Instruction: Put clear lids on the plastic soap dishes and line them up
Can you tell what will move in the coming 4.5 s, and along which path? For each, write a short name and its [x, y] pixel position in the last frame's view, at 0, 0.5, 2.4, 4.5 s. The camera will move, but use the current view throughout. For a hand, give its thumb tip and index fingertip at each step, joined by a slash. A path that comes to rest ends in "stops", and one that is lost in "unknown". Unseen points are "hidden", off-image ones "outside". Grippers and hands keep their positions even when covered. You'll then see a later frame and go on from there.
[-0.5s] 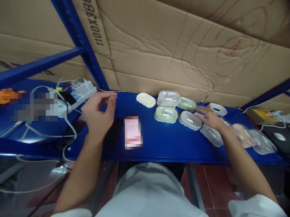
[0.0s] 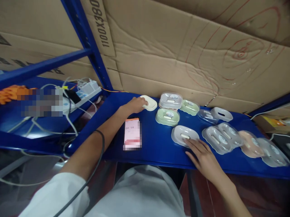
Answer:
gray soap dish: [185, 136] [186, 135] [174, 145] [189, 120]
clear lid with sticker: [208, 116] hidden [175, 142] [190, 118]
left hand: [143, 108]/[148, 106] [182, 153]/[188, 142] unknown

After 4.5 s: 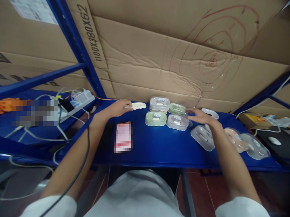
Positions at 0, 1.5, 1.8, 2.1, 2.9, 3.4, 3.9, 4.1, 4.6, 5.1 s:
clear lid with sticker: [193, 113] [167, 131] [167, 130] [167, 130] [167, 130] [167, 130] [170, 133] [172, 134] [157, 145] [156, 141]
cream soap dish base: [137, 106] [157, 156] [155, 148] [148, 130] [149, 136] [154, 147] [156, 151] [161, 151] [159, 150] [157, 144]
gray slotted soap dish insert: [210, 114] [210, 114] [206, 113] [204, 103] [178, 143] [155, 144] [157, 148] [161, 149] [160, 148] [158, 142]
left hand: [135, 108]/[132, 109] [145, 164]/[150, 164] [146, 160]/[150, 160] [140, 145]/[141, 144] [142, 150]/[146, 147] [147, 159]/[152, 139] [151, 160]/[154, 147] [155, 163]/[154, 137] [154, 162]/[157, 141] [155, 154]/[155, 137]
right hand: [186, 116]/[184, 111] [182, 128]/[178, 125] [201, 107]/[203, 104] [205, 104]/[205, 108] [176, 155]/[173, 145] [153, 157]/[144, 150] [177, 141]/[177, 131] [181, 147]/[180, 137] [171, 159]/[163, 151] [167, 152]/[159, 144]

